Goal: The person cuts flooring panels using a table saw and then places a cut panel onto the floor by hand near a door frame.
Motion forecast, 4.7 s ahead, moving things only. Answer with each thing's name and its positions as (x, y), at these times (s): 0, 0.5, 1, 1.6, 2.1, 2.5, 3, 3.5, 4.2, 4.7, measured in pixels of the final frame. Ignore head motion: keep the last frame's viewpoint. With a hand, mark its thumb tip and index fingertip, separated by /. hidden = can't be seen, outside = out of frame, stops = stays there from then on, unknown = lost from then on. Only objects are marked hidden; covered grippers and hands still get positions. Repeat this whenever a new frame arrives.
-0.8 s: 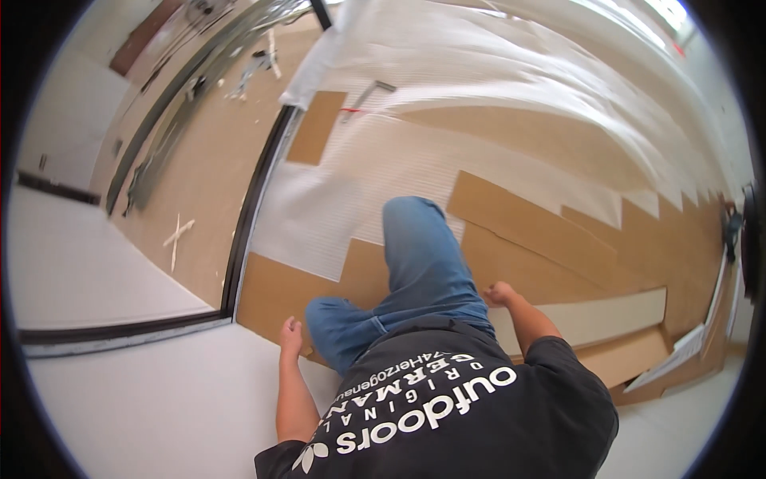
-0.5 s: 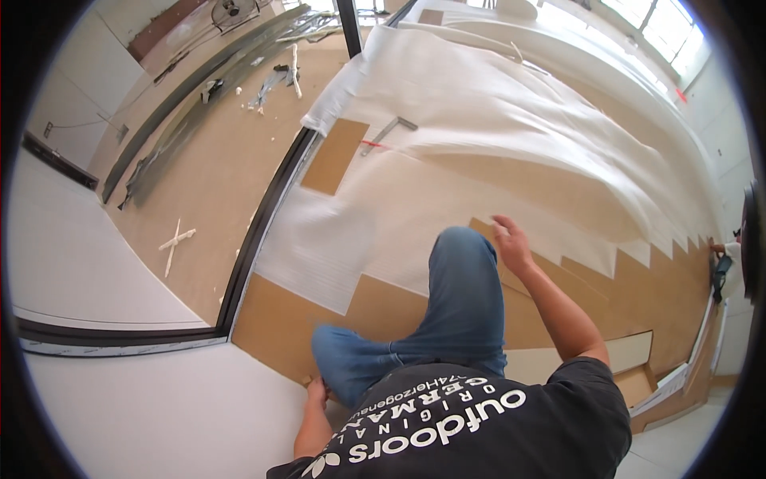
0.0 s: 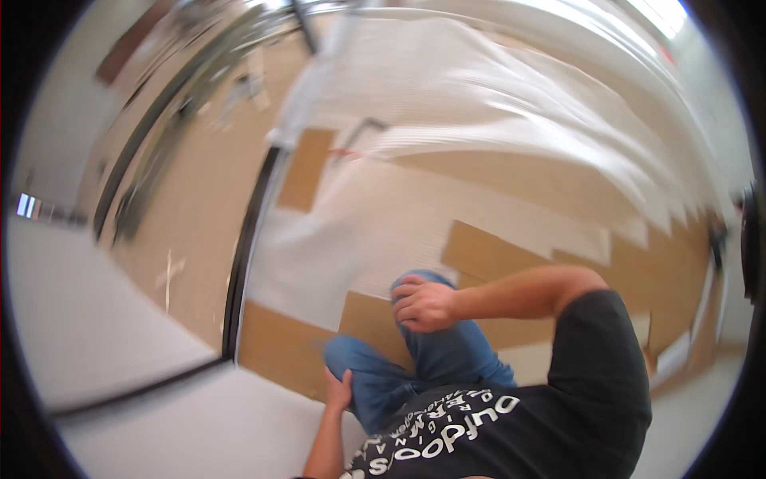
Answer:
left hand: (350, 371)/(327, 363) (345, 404)/(340, 388) (274, 377)/(272, 356) (221, 429)/(225, 425) (128, 319)/(134, 320) (124, 306)/(128, 313) (89, 185)/(92, 189) (87, 205)/(88, 207) (73, 136)/(74, 137) (86, 131)/(86, 132)
right hand: (410, 323)/(408, 320) (462, 361)/(460, 356) (576, 389)/(574, 387) (377, 208)/(389, 210) (295, 145)/(311, 148) (161, 97)/(168, 101) (175, 82)/(179, 87) (150, 83)/(154, 81) (134, 81)/(136, 81) (123, 74)/(125, 74)

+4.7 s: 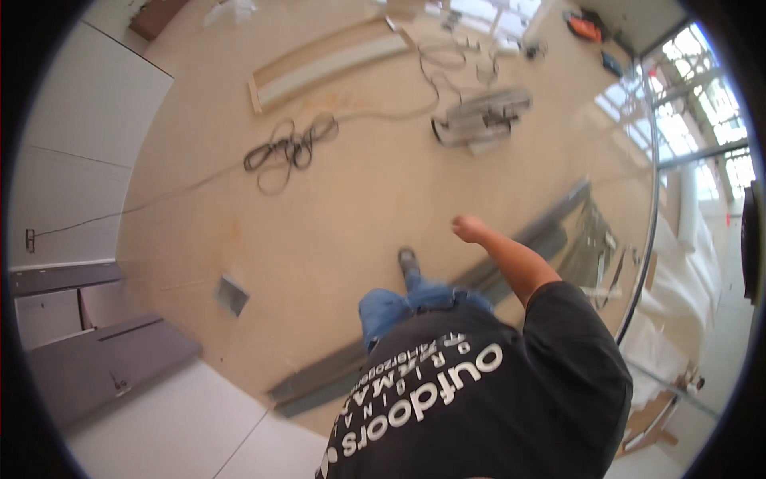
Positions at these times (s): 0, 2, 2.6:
left hand: (356, 373)/(357, 375) outside outside
right hand: (454, 234)/(458, 234) outside outside

